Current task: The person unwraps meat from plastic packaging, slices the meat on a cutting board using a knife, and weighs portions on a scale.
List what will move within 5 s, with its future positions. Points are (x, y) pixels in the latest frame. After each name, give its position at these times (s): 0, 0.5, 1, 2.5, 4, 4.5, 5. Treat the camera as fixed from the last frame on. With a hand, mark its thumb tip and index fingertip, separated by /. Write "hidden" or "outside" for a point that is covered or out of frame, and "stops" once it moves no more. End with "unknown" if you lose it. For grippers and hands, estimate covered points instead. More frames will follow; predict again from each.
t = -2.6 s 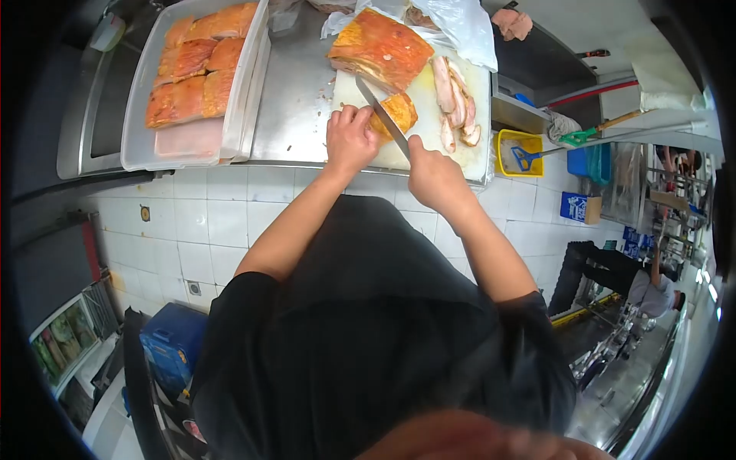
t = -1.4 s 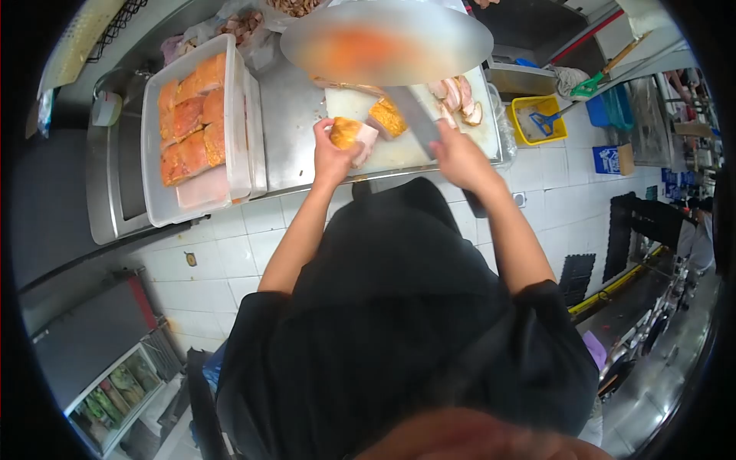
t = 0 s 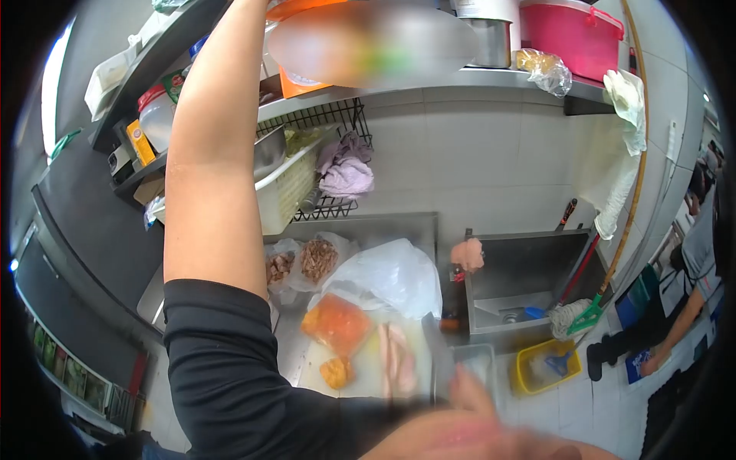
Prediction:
large kitchen knife: (439, 351) hidden hidden (380, 391) (377, 387) (375, 382) (378, 380)
small orange-skinned pork chunk: (336, 373) (336, 373) hidden (326, 359) stops

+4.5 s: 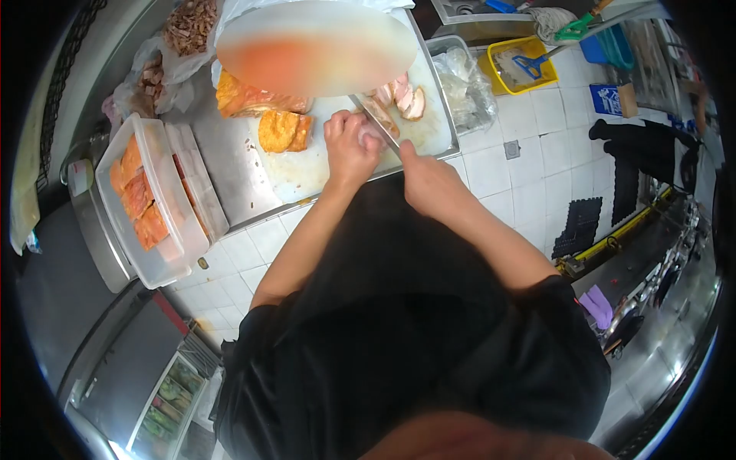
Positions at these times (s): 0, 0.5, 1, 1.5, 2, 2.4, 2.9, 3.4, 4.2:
large kitchen knife: (379, 127) (373, 120) (425, 76) (408, 88) (421, 75) (441, 71) (433, 74) (436, 84) (381, 124)
small orange-skinned pork chunk: (368, 136) (369, 137) (351, 150) (324, 103) hidden hidden hidden hidden (349, 148)
left hand: (367, 138)/(367, 120) (370, 141)/(368, 121) (330, 147)/(327, 117) (261, 162)/(281, 40) unknown
right hand: (415, 172)/(413, 159) (401, 156)/(397, 134) (446, 119)/(450, 101) (436, 129)/(436, 92) (444, 116)/(443, 100) (455, 117)/(454, 103) (449, 115)/(446, 100) (453, 126)/(452, 108) (418, 159)/(413, 135)

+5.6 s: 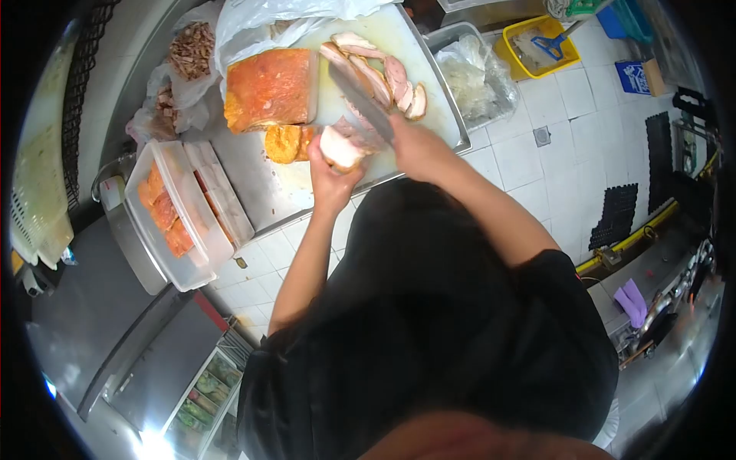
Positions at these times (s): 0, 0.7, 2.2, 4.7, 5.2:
right hand: (399, 139)/(398, 125) (417, 139)/(414, 118) (411, 143)/(413, 130) unknown

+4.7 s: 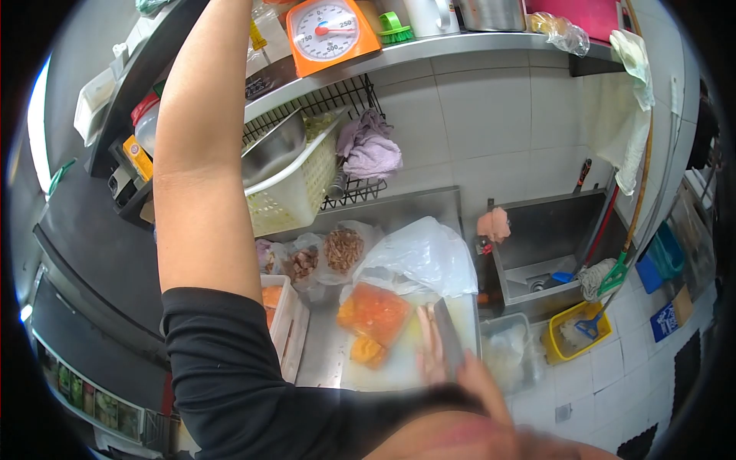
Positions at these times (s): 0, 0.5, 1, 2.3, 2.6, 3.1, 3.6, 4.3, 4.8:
large kitchen knife: hidden hidden (431, 333) (439, 363) (442, 366) (435, 356) (433, 351) (479, 344) (477, 340)
small orange-skinned pork chunk: hidden hidden (210, 303) (237, 359) stops
small orange-skinned pork chunk: (368, 351) (368, 351) (368, 351) (373, 344) (369, 353) (360, 354) (166, 228) outside outside

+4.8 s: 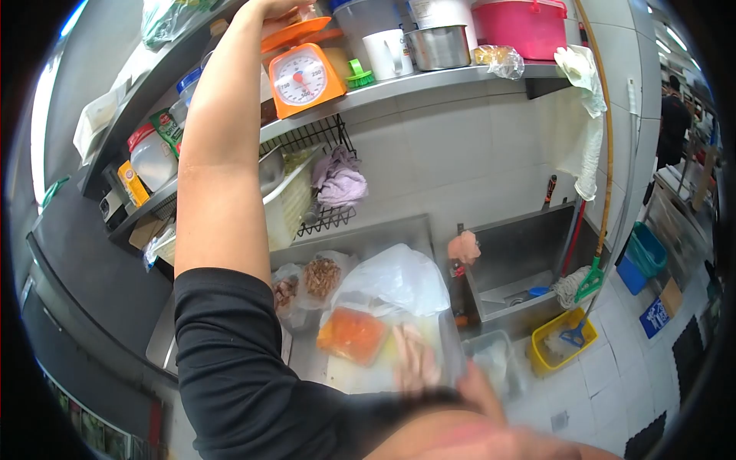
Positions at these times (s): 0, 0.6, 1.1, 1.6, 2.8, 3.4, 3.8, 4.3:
large kitchen knife: (451, 351) (459, 355) (431, 364) (403, 372) (380, 363) (388, 379) (391, 383) (386, 369)
small orange-skinned pork chunk: (297, 11) hidden hidden (367, 386) (389, 387) (388, 393) stops

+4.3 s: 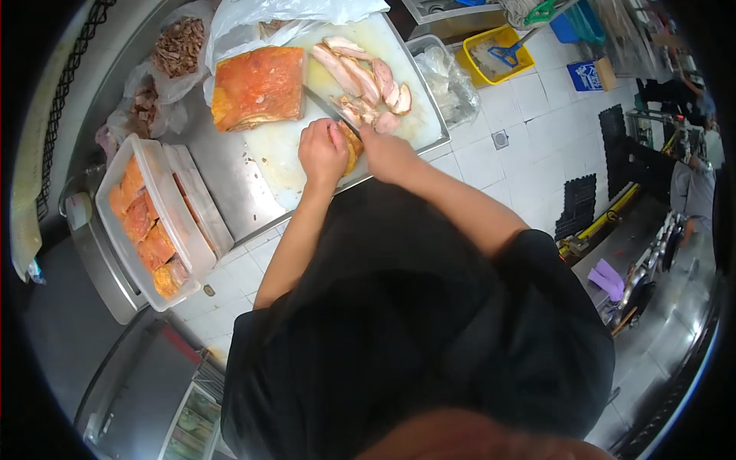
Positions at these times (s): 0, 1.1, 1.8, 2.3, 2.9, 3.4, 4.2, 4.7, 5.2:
large kitchen knife: (333, 113) (370, 101) (351, 143) (340, 148) (347, 154) (330, 146) (344, 146) (345, 145) (345, 136)
small orange-skinned pork chunk: (346, 147) (322, 146) (319, 150) (331, 155) (326, 158) (327, 156) (328, 164) (221, 204) hidden
left hand: (334, 125)/(332, 125) (327, 147)/(314, 133) (318, 149)/(301, 137) (326, 154)/(317, 142) (330, 156)/(317, 142) (329, 155)/(320, 144) (343, 178)/(314, 150) (218, 263)/(180, 167) unknown
right hand: (376, 148)/(372, 134) (396, 148)/(395, 125) (386, 171)/(387, 160) (389, 186)/(385, 172) (382, 188)/(380, 177) (379, 188)/(375, 171) (391, 173)/(376, 152) (390, 166)/(375, 147) (384, 151)/(373, 136)

